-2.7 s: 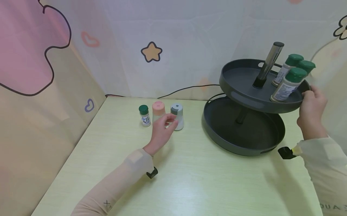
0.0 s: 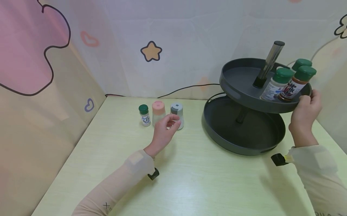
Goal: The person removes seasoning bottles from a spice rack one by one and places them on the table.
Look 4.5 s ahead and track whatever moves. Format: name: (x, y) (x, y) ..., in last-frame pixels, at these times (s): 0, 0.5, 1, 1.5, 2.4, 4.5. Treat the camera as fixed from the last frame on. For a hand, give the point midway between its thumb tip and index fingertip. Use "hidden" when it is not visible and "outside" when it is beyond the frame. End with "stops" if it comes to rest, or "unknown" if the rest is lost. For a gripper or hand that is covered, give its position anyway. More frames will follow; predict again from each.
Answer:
right hand: (295, 94) (294, 95) (302, 90) (299, 93) (296, 94) unknown

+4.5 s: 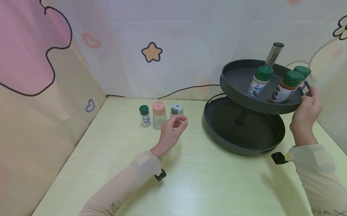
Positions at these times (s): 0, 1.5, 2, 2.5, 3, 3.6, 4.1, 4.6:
left hand: (187, 119) (194, 117) (196, 116) (201, 115) (206, 112) (210, 109) (213, 106) (218, 103)

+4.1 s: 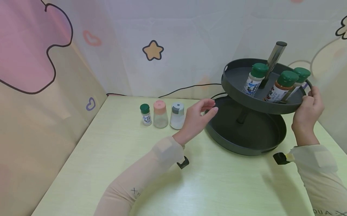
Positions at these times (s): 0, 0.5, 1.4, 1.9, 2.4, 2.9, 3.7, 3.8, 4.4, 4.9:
left hand: (214, 105) (219, 103) (226, 96) (233, 93) (237, 89) (241, 85) (243, 82) (243, 82) (245, 83) (248, 84)

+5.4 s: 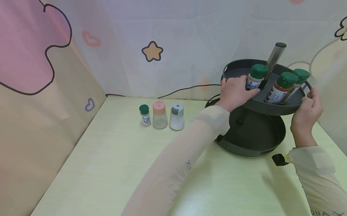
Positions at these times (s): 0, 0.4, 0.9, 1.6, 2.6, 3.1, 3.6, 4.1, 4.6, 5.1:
green-capped white seasoning bottle with blue label: (255, 80) (255, 80) (255, 80) (259, 74) (259, 72) (256, 73) (251, 76) (246, 79) (240, 86) (233, 93)
left hand: (249, 87) (249, 88) (249, 87) (255, 81) (255, 79) (253, 80) (249, 82) (245, 85) (239, 90) (233, 97)

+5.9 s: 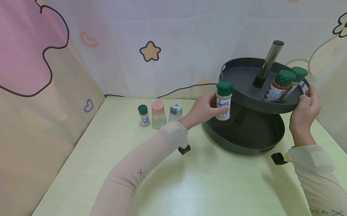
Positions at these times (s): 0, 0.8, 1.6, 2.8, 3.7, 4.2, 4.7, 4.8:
green-capped white seasoning bottle with blue label: (223, 101) (215, 110) (204, 118) (189, 125) (181, 129) (178, 130) stops
left hand: (224, 103) (217, 112) (206, 119) (193, 127) (184, 129) (181, 129) stops

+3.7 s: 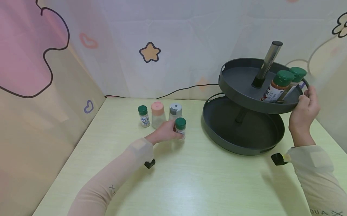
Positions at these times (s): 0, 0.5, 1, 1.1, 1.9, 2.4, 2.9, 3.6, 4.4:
left hand: (184, 129) (181, 129) (179, 130) (179, 130) (178, 129) (178, 128) (176, 127) stops

